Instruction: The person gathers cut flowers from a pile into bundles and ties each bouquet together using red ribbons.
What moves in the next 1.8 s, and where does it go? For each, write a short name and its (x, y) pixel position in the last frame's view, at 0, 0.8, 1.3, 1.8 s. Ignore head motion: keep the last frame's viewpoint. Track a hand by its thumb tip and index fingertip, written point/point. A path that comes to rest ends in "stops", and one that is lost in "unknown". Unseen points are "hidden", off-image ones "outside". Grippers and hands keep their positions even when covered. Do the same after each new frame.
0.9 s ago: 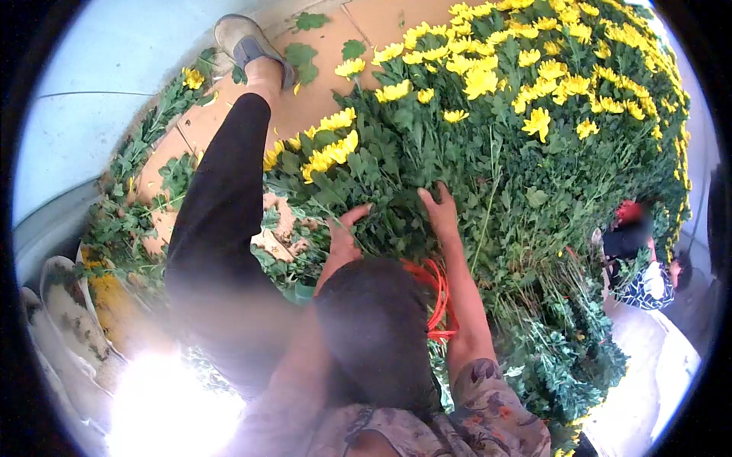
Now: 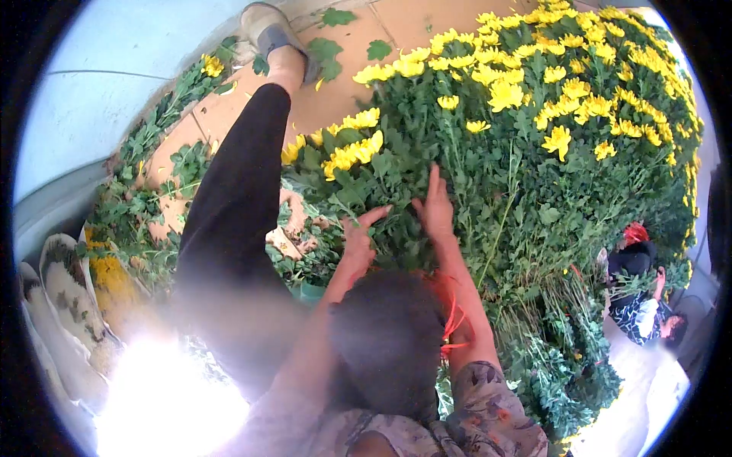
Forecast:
bunch of yellow chrysanthemums: (375, 197) (385, 180) (392, 181) (398, 174)
left hand: (396, 237)/(385, 212) (383, 219)/(389, 202) (409, 211)/(404, 197) (376, 232)/(372, 77)
right hand: (416, 204)/(437, 167) (424, 263)/(426, 229) (418, 276)/(415, 243) (486, 259)/(475, 253)

